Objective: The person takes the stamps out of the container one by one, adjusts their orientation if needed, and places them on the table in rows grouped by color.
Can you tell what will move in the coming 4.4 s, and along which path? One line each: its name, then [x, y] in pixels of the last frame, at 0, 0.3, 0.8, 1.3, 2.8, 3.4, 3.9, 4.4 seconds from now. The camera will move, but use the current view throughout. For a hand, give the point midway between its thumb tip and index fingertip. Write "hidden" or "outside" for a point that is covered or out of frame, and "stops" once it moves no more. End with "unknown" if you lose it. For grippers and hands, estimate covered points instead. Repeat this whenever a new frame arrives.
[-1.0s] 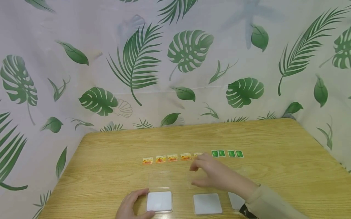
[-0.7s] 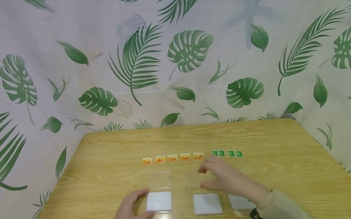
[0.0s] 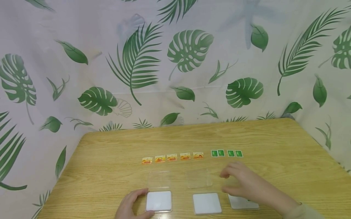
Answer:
green postage stamp with white border: hidden hidden [249, 194] [250, 196] [250, 191] [251, 168] [249, 155] [247, 153]
right hand: [223, 178] [231, 180] [241, 184] [247, 190] [249, 186] [250, 165] [247, 153] [245, 150]

